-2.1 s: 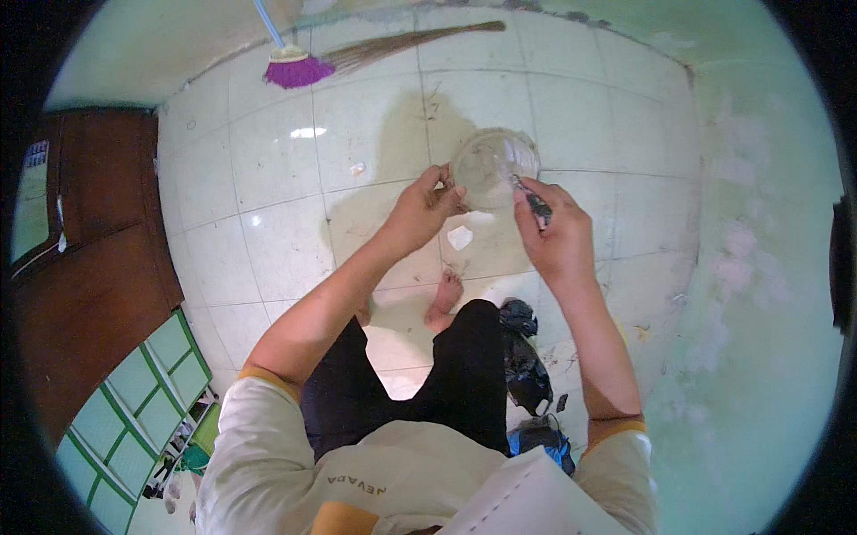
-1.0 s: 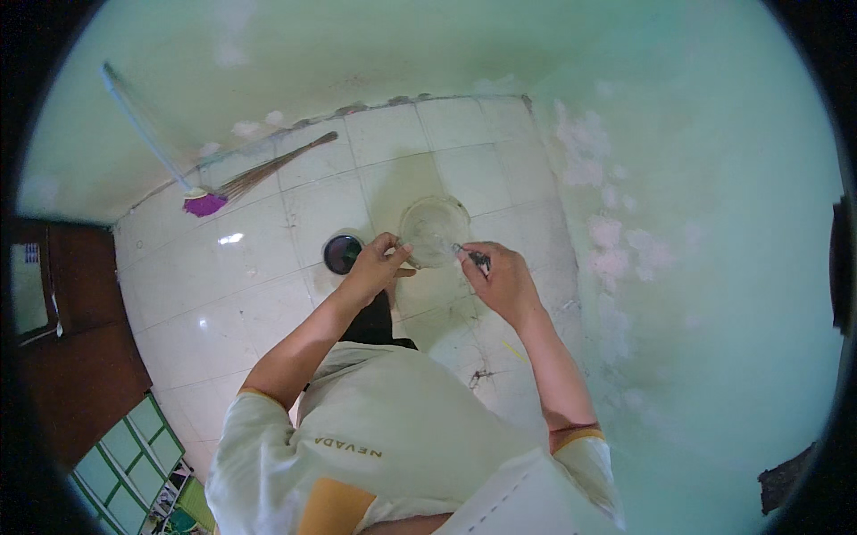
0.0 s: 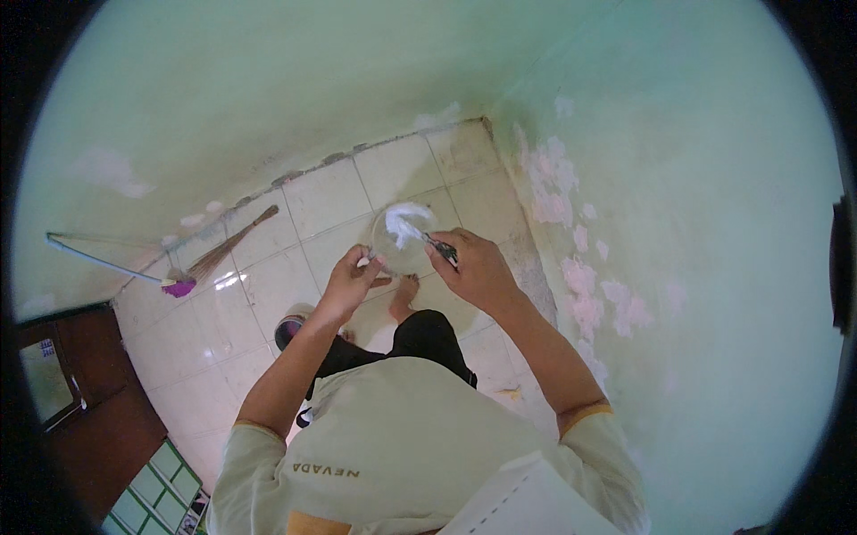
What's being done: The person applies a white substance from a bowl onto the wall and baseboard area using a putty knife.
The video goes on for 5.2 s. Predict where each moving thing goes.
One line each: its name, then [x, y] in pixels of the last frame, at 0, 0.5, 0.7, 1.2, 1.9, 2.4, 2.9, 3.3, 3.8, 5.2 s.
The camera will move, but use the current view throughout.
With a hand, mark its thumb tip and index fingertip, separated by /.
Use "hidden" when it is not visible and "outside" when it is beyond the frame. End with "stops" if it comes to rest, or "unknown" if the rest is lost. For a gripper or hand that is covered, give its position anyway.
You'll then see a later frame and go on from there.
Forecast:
clear plastic bowl of white putty: [406, 238] [436, 166] [440, 141] [438, 112] [446, 131] [434, 137] stops
putty knife with black handle: [428, 239] [462, 164] [448, 141] [459, 101] [462, 127] [453, 135] [446, 141] [450, 140] [456, 144] [493, 133]
left hand: [381, 257]/[381, 260] [418, 183]/[417, 188] [424, 156]/[423, 162] [427, 119]/[423, 127] [439, 139]/[433, 144] [426, 139]/[422, 143] stops
right hand: [432, 258]/[434, 243] [471, 172]/[470, 163] [456, 149]/[455, 143] [469, 106]/[469, 104] [470, 131]/[468, 127] [461, 136]/[459, 132] [454, 144]/[453, 140] [459, 139]/[458, 137] [466, 141]/[464, 143] [493, 135]/[491, 139]

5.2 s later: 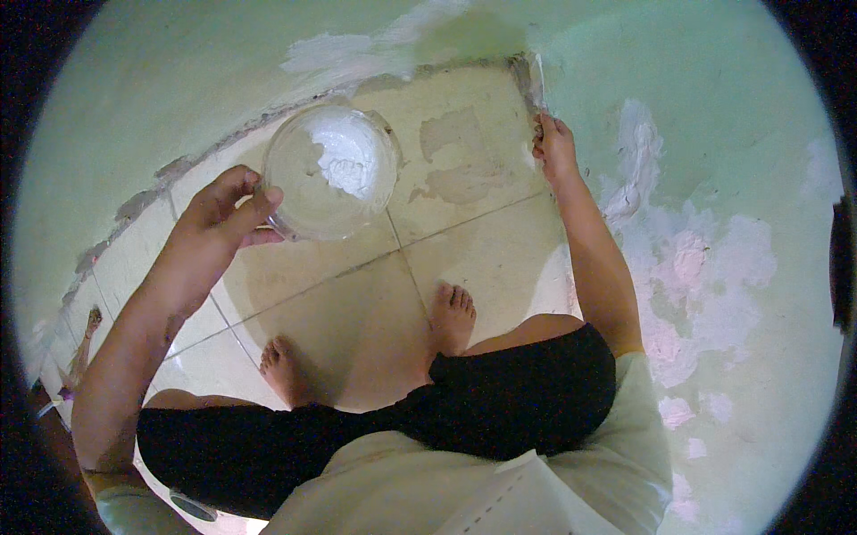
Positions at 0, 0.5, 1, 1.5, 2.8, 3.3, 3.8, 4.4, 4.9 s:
clear plastic bowl of white putty: [331, 173] [338, 206] [282, 267] [308, 242] [298, 221] [292, 232] [298, 223] [274, 226] [243, 242]
putty knife with black handle: [541, 107] [567, 120] [565, 110] [562, 95] [571, 113] [577, 113] [557, 90] [557, 107] [515, 201]
left hand: [276, 190]/[274, 199] [275, 231]/[269, 234] [218, 324]/[220, 295] [239, 293]/[233, 286] [225, 280]/[222, 271] [218, 292]/[213, 279] [221, 276]/[217, 269] [202, 274]/[202, 267] [177, 292]/[177, 259]
right hand: [543, 112]/[534, 120] [567, 129]/[557, 137] [562, 119]/[553, 126] [566, 104]/[558, 112] [573, 126]/[564, 133] [581, 126]/[572, 133] [562, 101]/[555, 110] [560, 118]/[552, 126] [518, 218]/[513, 222]

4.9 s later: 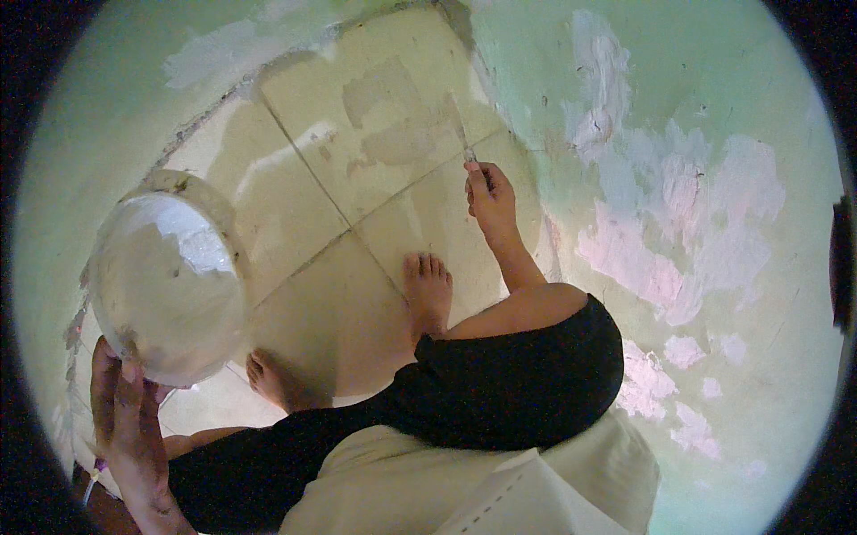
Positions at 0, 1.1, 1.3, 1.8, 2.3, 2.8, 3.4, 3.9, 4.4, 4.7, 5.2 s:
clear plastic bowl of white putty: [169, 288] [261, 269] [258, 280] [248, 280] [254, 277] [245, 286] [238, 259] [246, 266] [248, 259] [246, 252] [255, 255]
putty knife with black handle: [466, 147] [624, 184] [628, 168] [651, 194] [645, 199] [658, 166] [309, 268] [276, 279] [330, 239] [340, 225] [306, 248]
left hand: [122, 365]/[122, 325] [215, 306]/[218, 302] [213, 316]/[215, 309] [202, 320]/[212, 312] [198, 321]/[207, 305] [197, 331]/[207, 319] [211, 309]/[212, 295] [218, 314]/[218, 300] [220, 306]/[218, 299] [216, 300]/[216, 293] [223, 301]/[223, 292]
right hand: [473, 165]/[469, 171] [632, 207]/[633, 202] [638, 193]/[641, 191] [661, 215]/[665, 213] [652, 214]/[658, 215] [669, 174]/[675, 177] [359, 287]/[353, 254] [307, 287]/[309, 260] [374, 232]/[373, 233] [388, 221]/[384, 227] [336, 251]/[338, 237]

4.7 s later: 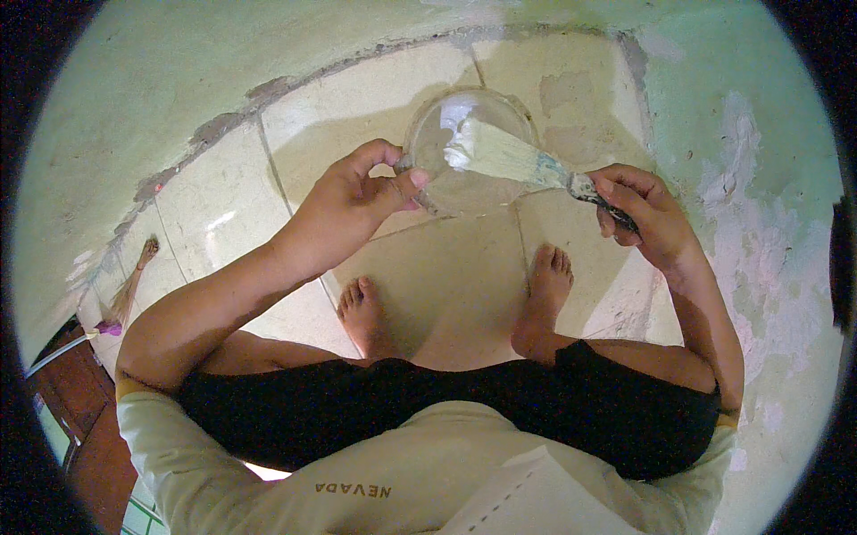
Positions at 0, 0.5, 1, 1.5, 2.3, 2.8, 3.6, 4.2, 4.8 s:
clear plastic bowl of white putty: [473, 152] [482, 158] [471, 153] [467, 141] [451, 143] [452, 144] [448, 142] [455, 140] [459, 145]
putty knife with black handle: [554, 173] [531, 173] [525, 167] [545, 178] [704, 245] [735, 240] [739, 246] [744, 256] [752, 242]
left hand: [421, 179]/[408, 179] [430, 183]/[420, 180] [421, 179]/[413, 176] [416, 166]/[406, 169] [398, 167]/[393, 164] [404, 166]/[397, 165] [401, 166]/[394, 165] [403, 162]/[395, 161] [411, 162]/[403, 163]
right hand: [601, 183]/[588, 189] [566, 184]/[558, 178] [572, 174]/[557, 180] [599, 189]/[575, 194] [708, 265]/[696, 250] [745, 269]/[734, 256] [748, 273]/[742, 274] [749, 278]/[743, 275] [759, 256]/[760, 254]

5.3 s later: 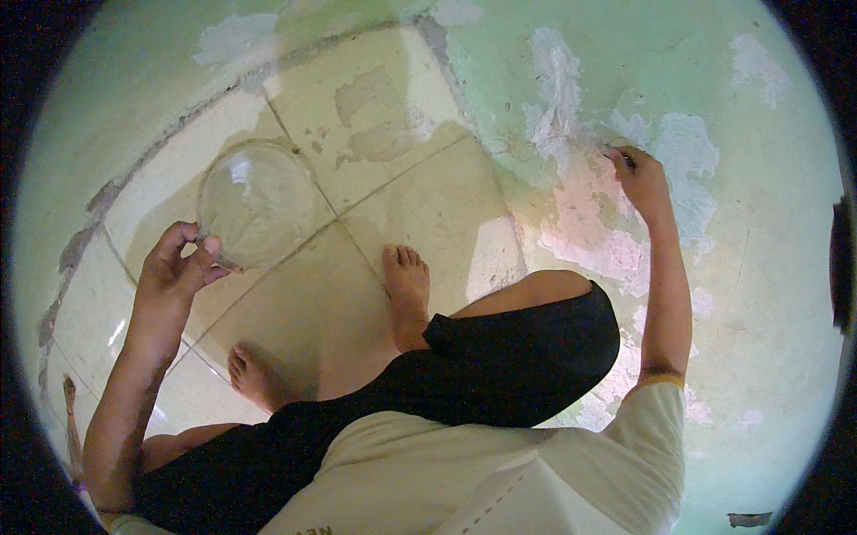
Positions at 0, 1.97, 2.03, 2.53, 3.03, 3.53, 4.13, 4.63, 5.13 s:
clear plastic bowl of white putty: [256, 205] [272, 204] [270, 207] [286, 206] [285, 211] [286, 211] [277, 206] [286, 201] [288, 187]
putty knife with black handle: [603, 148] [597, 129] [596, 117] [557, 119] [576, 105] [592, 85] [599, 164] [578, 170] [421, 189]
left hand: [215, 241]/[214, 246] [228, 239]/[223, 245] [229, 241]/[224, 247] [240, 244]/[233, 250] [241, 245]/[237, 247] [242, 245]/[238, 251] [233, 240]/[227, 248] [244, 241]/[240, 235] [243, 228]/[242, 229]
right hand: [614, 155]/[615, 157] [615, 136]/[597, 126] [615, 120]/[599, 113] [573, 112]/[571, 111] [589, 100]/[582, 100] [613, 94]/[600, 82] [619, 190]/[607, 166] [591, 188]/[590, 172] [472, 197]/[467, 207]

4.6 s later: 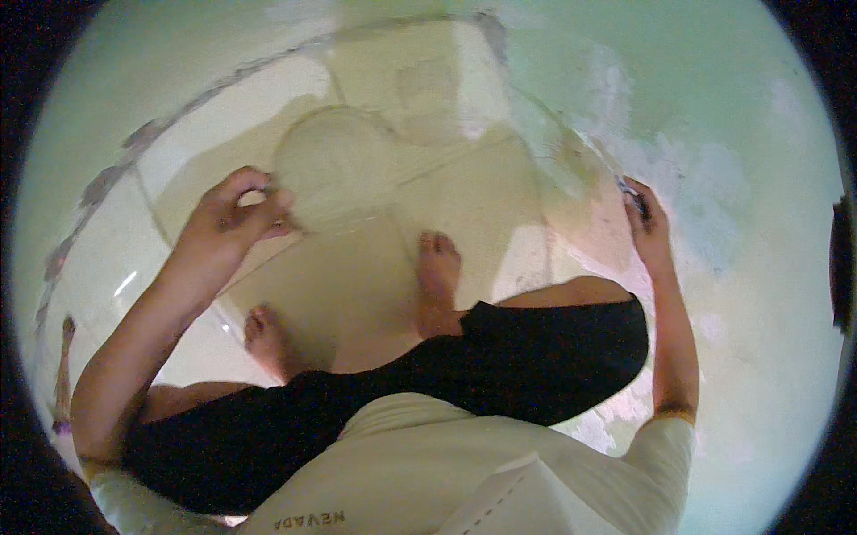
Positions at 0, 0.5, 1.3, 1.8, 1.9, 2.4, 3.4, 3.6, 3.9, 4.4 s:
clear plastic bowl of white putty: [335, 167] [342, 152] [328, 151] [325, 154] [324, 152] [317, 145] [314, 117] [306, 118] [315, 127] [294, 121]
putty knife with black handle: [617, 181] [473, 175] [548, 177] [476, 154] [475, 154] [503, 139] [443, 187] [459, 192] [469, 179] [477, 207]
left hand: [287, 201]/[281, 196] [289, 186]/[286, 189] [279, 182]/[271, 189] [283, 188]/[268, 193] [283, 187]/[267, 192] [279, 181]/[266, 185] [260, 153]/[267, 157] [254, 156]/[261, 159] [262, 162]/[268, 164] [248, 157]/[255, 164]
right hand: [628, 200]/[628, 185] [522, 189]/[514, 199] [582, 199]/[574, 198] [539, 191]/[519, 163] [539, 191]/[519, 163] [550, 175]/[539, 156] [495, 202]/[490, 208] [509, 209]/[501, 210] [515, 197]/[505, 196] [531, 220]/[523, 219]

